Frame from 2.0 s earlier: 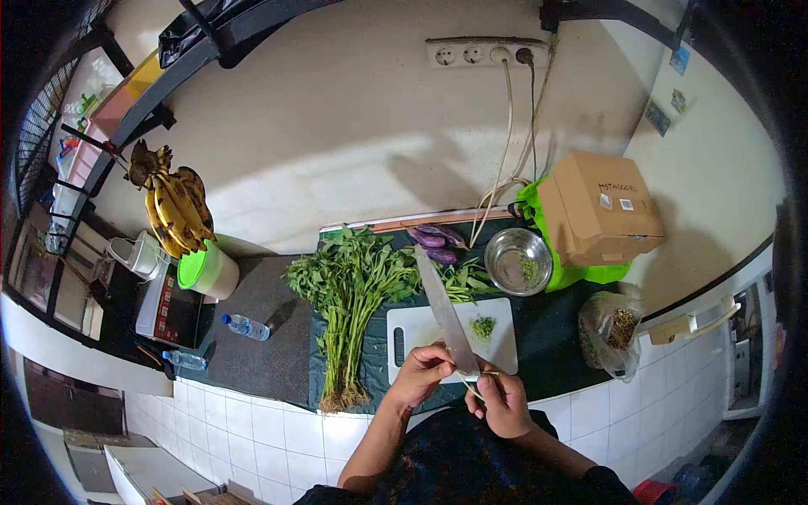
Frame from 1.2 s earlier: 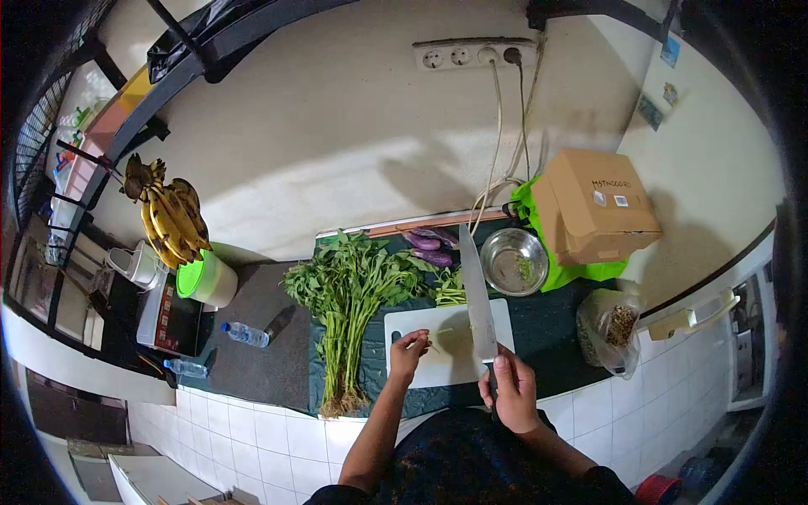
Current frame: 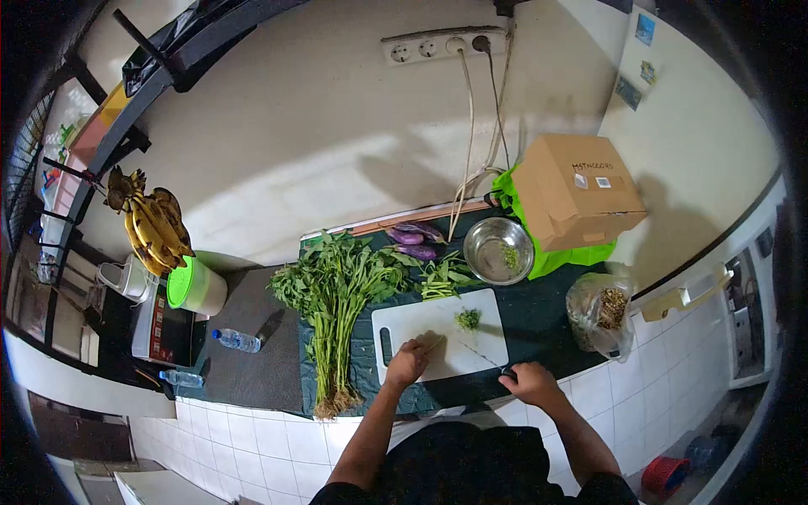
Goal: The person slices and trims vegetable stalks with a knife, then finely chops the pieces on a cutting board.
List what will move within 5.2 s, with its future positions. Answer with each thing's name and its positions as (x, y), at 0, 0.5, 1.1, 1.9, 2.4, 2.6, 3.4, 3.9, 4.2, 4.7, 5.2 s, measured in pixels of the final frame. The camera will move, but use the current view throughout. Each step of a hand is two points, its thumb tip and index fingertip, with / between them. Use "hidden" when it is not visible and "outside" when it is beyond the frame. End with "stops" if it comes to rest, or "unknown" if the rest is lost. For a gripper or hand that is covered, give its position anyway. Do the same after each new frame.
large kitchen knife: (487, 360) (471, 352) (463, 350) (450, 333) (448, 334) (448, 340) (446, 337) stops
left hand: (426, 357)/(427, 349) (435, 343)/(438, 339) (440, 341)/(444, 334) (441, 343)/(446, 338) (439, 343)/(444, 338) stops
right hand: (502, 380)/(515, 378) (479, 371)/(490, 370) (468, 367)/(478, 368) (458, 355)/(465, 358) (456, 354)/(459, 354) (456, 363)/(462, 367) (451, 354)/(458, 355) stops

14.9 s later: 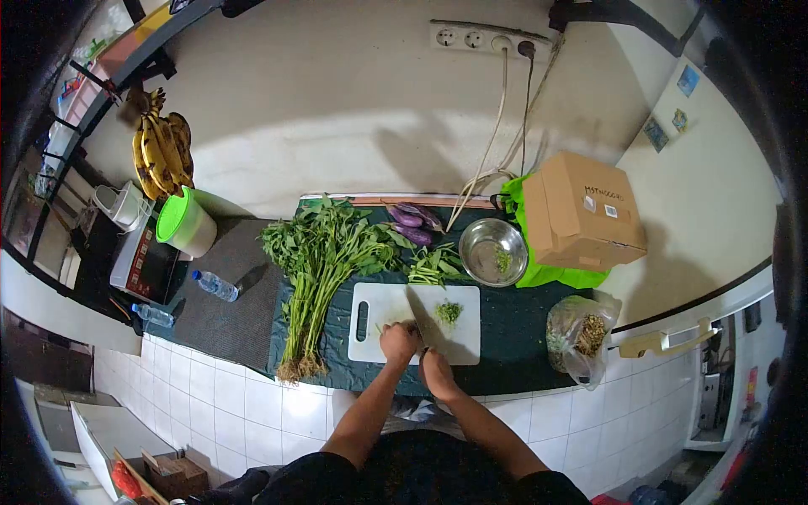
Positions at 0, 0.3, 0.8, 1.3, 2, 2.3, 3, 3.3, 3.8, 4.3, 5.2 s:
thin green vegetable stalk: (399, 327) (398, 328) (400, 328) (399, 327) (382, 330) (381, 330) (379, 328) (379, 329) (380, 330) (381, 330) (390, 324)
left hand: (414, 331)/(412, 327) (413, 330)/(412, 328) (416, 328)/(413, 329) (413, 330)/(413, 324) (390, 341)/(391, 335) (391, 342)/(390, 337) (386, 339)/(385, 332) (386, 340)/(385, 334) (390, 342)/(388, 337) (391, 342)/(391, 336) (397, 332)/(398, 328)
right hand: (426, 356)/(427, 358) (426, 348)/(427, 348) (426, 351)/(428, 352) (435, 361)/(437, 362) (434, 368)/(445, 365) (429, 373)/(441, 371) stops

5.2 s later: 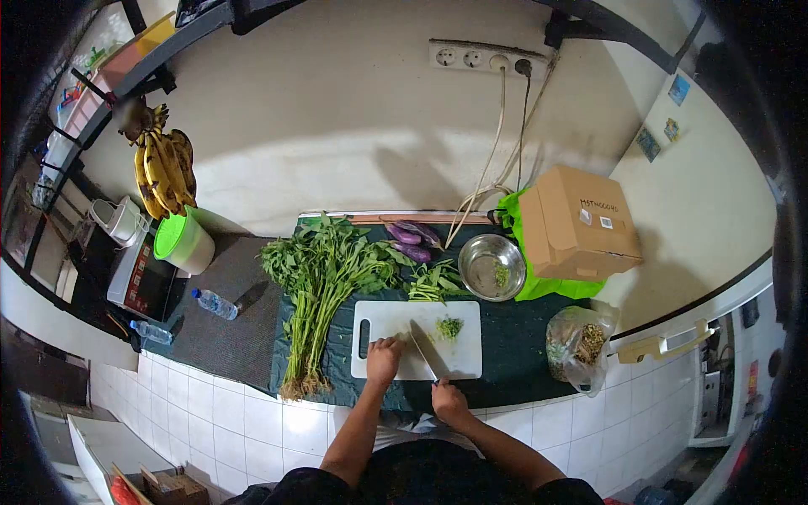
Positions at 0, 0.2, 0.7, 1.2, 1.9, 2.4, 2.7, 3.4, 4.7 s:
large kitchen knife: (425, 361) (426, 360) (427, 361) (426, 361) (426, 360) (436, 351) (434, 350) (431, 345) (429, 340)
thin green vegetable stalk: (393, 341) (396, 340) (395, 342) (394, 342) (398, 341) (415, 340) stops
left hand: (400, 349)/(401, 345) (404, 349)/(406, 343) (400, 352)/(404, 346) (400, 352)/(403, 346) (404, 351)/(408, 344) (421, 354)/(426, 344) (418, 353)/(421, 344) stops
right hand: (431, 386)/(445, 382) (433, 386)/(446, 380) (432, 386)/(443, 384) (432, 386)/(444, 383) (432, 385)/(443, 385) (439, 373)/(447, 375) (437, 372)/(445, 372) (435, 368)/(441, 370) (431, 363)/(435, 366)

